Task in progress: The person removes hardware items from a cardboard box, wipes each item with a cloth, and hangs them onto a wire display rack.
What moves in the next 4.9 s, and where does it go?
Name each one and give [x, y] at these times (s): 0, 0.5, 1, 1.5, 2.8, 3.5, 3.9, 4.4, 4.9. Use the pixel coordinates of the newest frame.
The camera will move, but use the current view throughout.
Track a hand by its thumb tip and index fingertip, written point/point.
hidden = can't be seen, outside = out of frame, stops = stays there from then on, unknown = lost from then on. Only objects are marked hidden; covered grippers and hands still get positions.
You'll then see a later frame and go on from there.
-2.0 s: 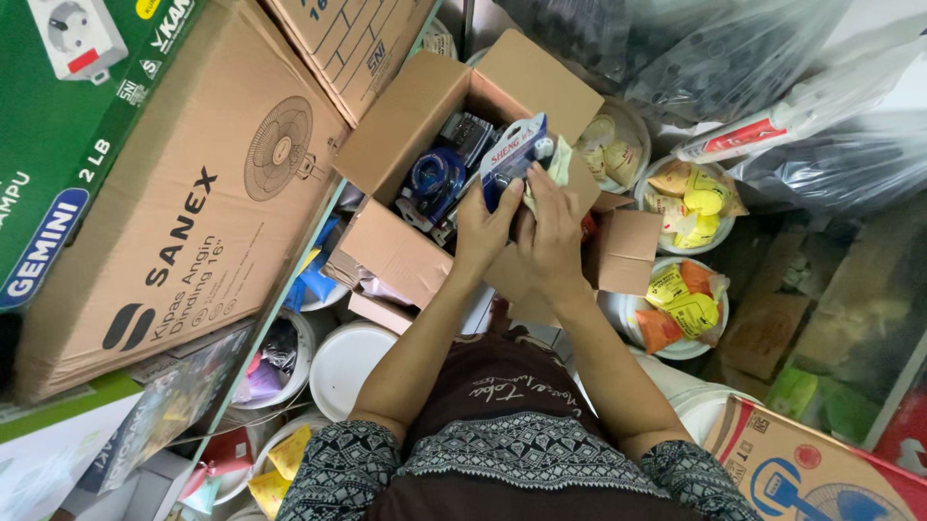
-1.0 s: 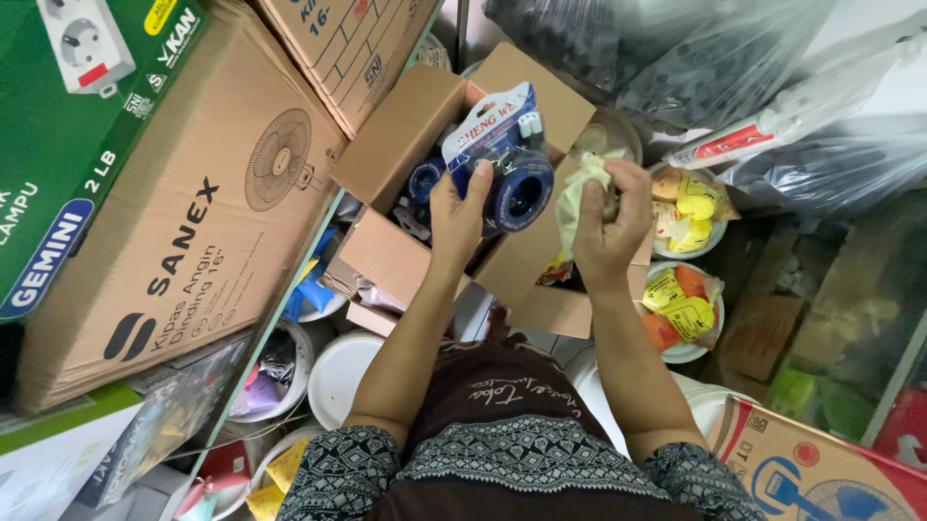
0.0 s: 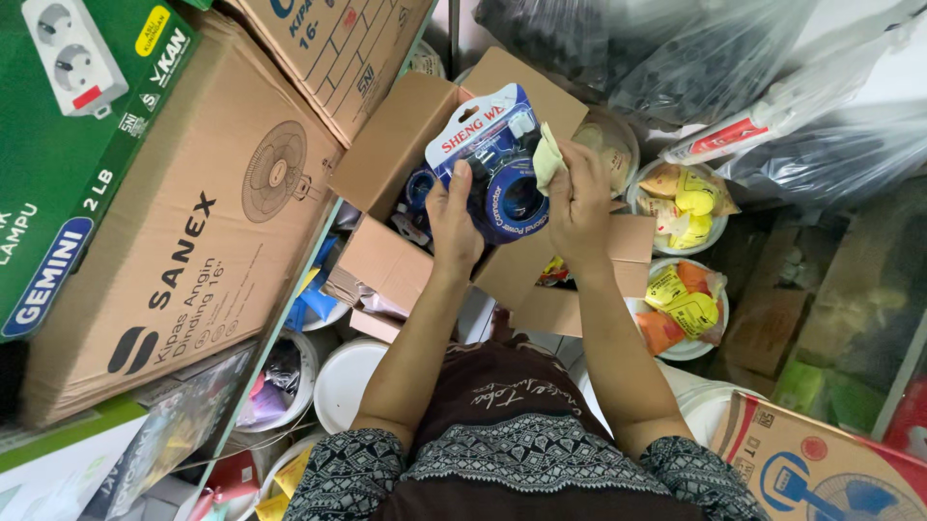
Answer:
blue Sheng Wei power connector pack: [492, 164] [507, 170] [505, 155] [508, 156] [606, 156] outside outside hidden hidden
pale yellow cloth: [547, 162] [566, 198] [568, 188] [538, 212] [627, 236] outside outside outside outside
left hand: [458, 165]/[473, 149] [482, 182]/[490, 170] [491, 180]/[493, 165] [490, 165]/[496, 157] [549, 116]/[565, 92] outside outside outside outside
right hand: [556, 166]/[556, 141] [571, 193]/[566, 184] [534, 227]/[531, 199] [521, 244]/[521, 216] [637, 185]/[629, 149] outside outside outside outside

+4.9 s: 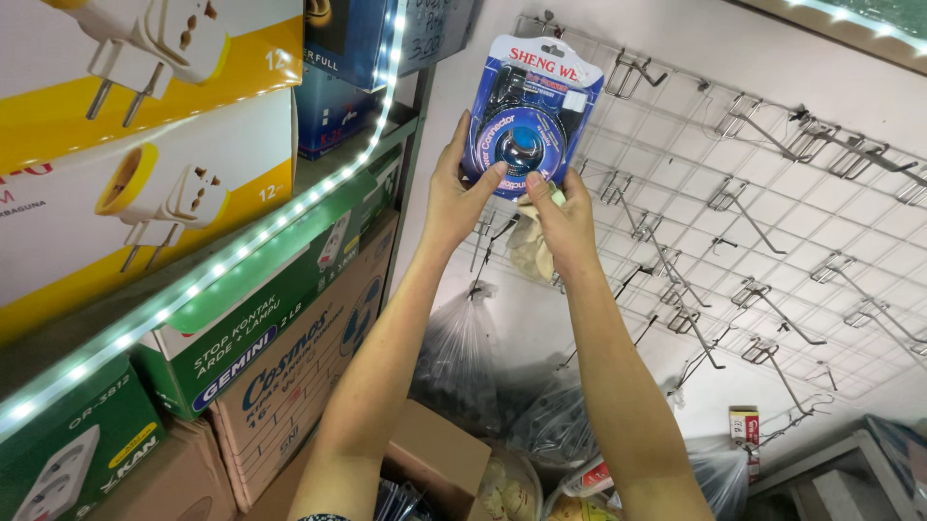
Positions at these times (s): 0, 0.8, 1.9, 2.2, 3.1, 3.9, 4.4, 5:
pale yellow cloth: [532, 242] [533, 232] [519, 228] [510, 236] [507, 233] [483, 430] outside outside
left hand: [502, 167]/[466, 111] [497, 196]/[476, 153] [504, 204]/[494, 170] [496, 191]/[481, 164] [505, 192]/[487, 158] [470, 405]/[478, 385] outside outside
right hand: [532, 174]/[533, 167] [541, 155]/[536, 160] [531, 164]/[541, 171] [525, 171]/[531, 176] [532, 170]/[523, 175] [497, 391]/[487, 379] outside outside

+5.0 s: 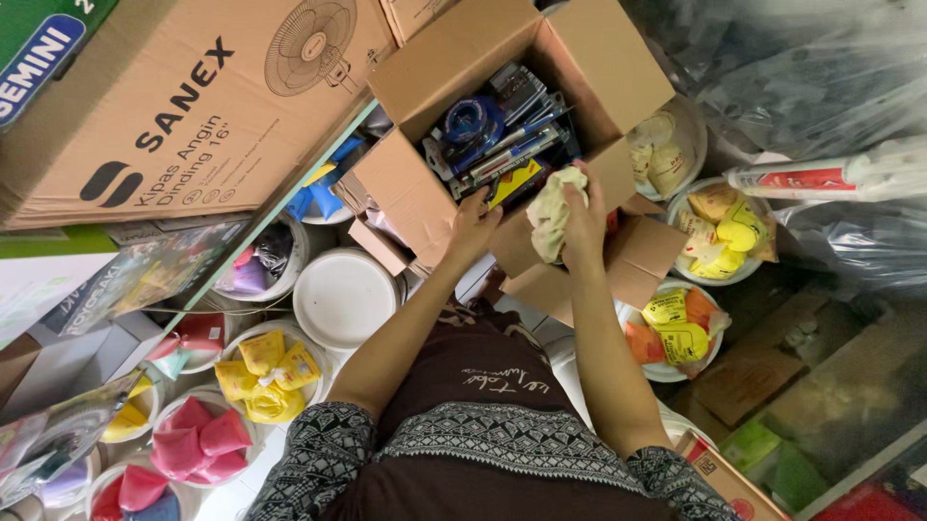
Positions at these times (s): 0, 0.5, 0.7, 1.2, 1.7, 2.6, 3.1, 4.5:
blue Sheng Wei power connector pack: [466, 127] [473, 147] [475, 143] [489, 132] [487, 119] [529, 157] [528, 147] [551, 141]
pale yellow cloth: [553, 211] [499, 194] [494, 182] [503, 180] [493, 231] [567, 133] [634, 136] [598, 159]
left hand: [497, 207]/[484, 186] [479, 178]/[483, 179] [479, 171]/[488, 172] [477, 162]/[500, 168] [474, 140]/[469, 125] [536, 181]/[537, 156] [525, 170]/[520, 145] [550, 169]/[544, 137]
right hand: [568, 187]/[574, 163] [493, 156]/[508, 147] [492, 141]/[502, 150] [527, 152]/[523, 154] [514, 194]/[508, 191] [545, 155]/[547, 143] [646, 130]/[646, 127] [585, 168]/[587, 145]

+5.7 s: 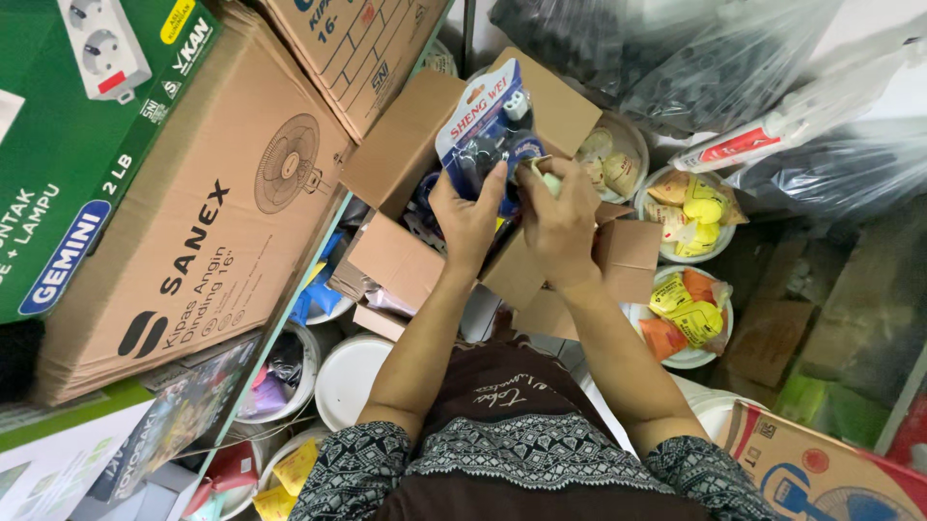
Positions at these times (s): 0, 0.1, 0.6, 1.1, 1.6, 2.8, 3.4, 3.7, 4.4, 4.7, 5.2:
blue Sheng Wei power connector pack: [490, 137] [492, 143] [487, 156] [490, 163] [497, 169] [492, 172] [498, 153] [477, 140] [513, 162] [557, 173] outside
pale yellow cloth: [547, 179] [536, 196] [541, 211] [537, 214] [508, 200] [500, 231] [544, 225] [496, 275] [561, 266] [556, 283] [638, 116]
left hand: [498, 167]/[489, 157] [504, 171]/[489, 158] [491, 175]/[478, 157] [480, 175]/[483, 163] [479, 175]/[496, 175] [449, 167]/[476, 164] [431, 162]/[465, 139] [412, 161]/[442, 133] [445, 159]/[478, 135] [494, 144]/[531, 131] [532, 124]/[559, 112]
right hand: [529, 200]/[527, 172] [518, 210]/[515, 178] [569, 179]/[563, 160] [543, 194]/[550, 165] [497, 228]/[497, 199] [504, 258]/[488, 231] [559, 204]/[564, 175] [513, 251]/[506, 228] [581, 219]/[570, 196] [582, 232]/[583, 188] [738, 39]/outside

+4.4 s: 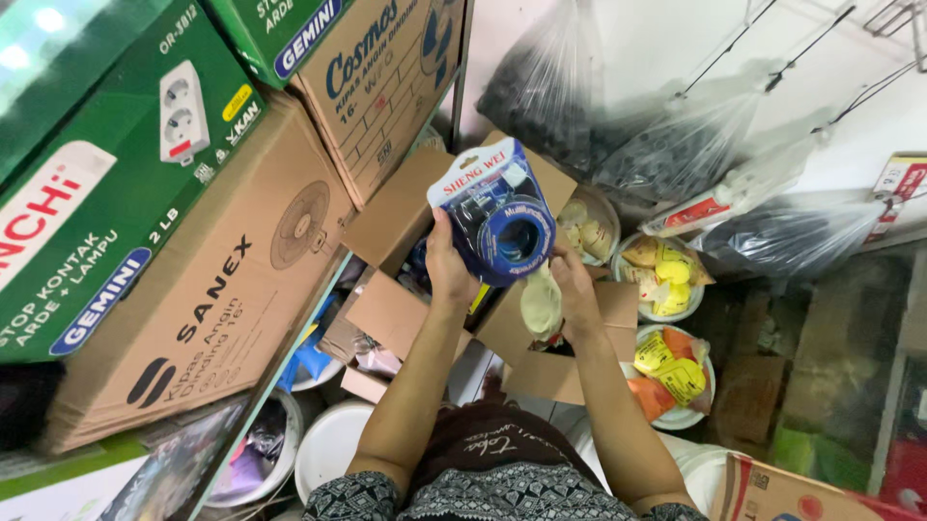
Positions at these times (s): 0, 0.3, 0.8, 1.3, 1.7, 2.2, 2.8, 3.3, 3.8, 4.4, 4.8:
blue Sheng Wei power connector pack: [494, 211] [532, 219] [677, 33] outside outside outside outside outside outside outside outside
pale yellow cloth: [542, 304] [538, 317] [594, 170] outside outside outside outside outside outside outside outside
left hand: [435, 209]/[463, 190] [477, 195]/[508, 185] [509, 181]/[531, 172] outside outside outside outside outside outside outside outside
right hand: [556, 260]/[545, 242] [557, 270]/[555, 233] [662, 112]/[666, 75] outside outside outside outside outside outside outside outside

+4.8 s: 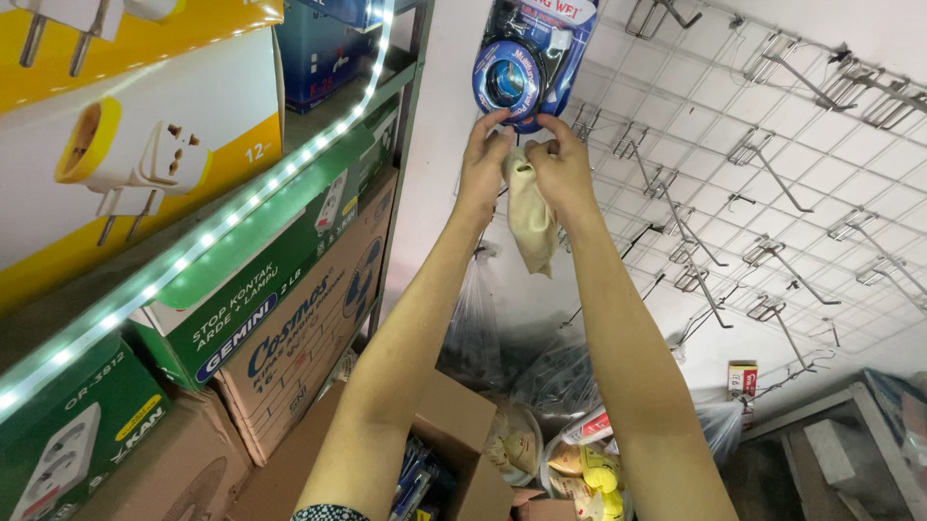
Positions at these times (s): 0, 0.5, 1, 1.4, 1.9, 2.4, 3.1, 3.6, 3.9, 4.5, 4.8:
blue Sheng Wei power connector pack: [349, 477] [349, 477] [349, 477] [349, 477] [349, 477] [349, 477] [358, 464] [358, 465] [381, 451] [392, 419] [385, 416]
pale yellow cloth: [530, 214] [524, 228] [491, 337] [419, 446] outside [427, 508] [385, 506] [388, 497] [407, 490] outside outside
left hand: [510, 135]/[509, 114] [523, 147]/[508, 106] [483, 356]/[489, 317] [390, 450]/[390, 427] outside [348, 514]/[347, 506] [338, 496]/[334, 479] [333, 490]/[329, 473] [305, 488]/[299, 471] [367, 454]/[364, 438] [371, 456]/[365, 438]
right hand: [530, 146]/[539, 117] [530, 155]/[540, 128] [518, 302]/[513, 281] [433, 417]/[428, 399] [382, 488]/[382, 476] [369, 480]/[373, 458] [361, 465]/[380, 448] [368, 464]/[367, 462] [396, 453]/[392, 451] [414, 486]/[410, 472] [504, 485]/[488, 479]

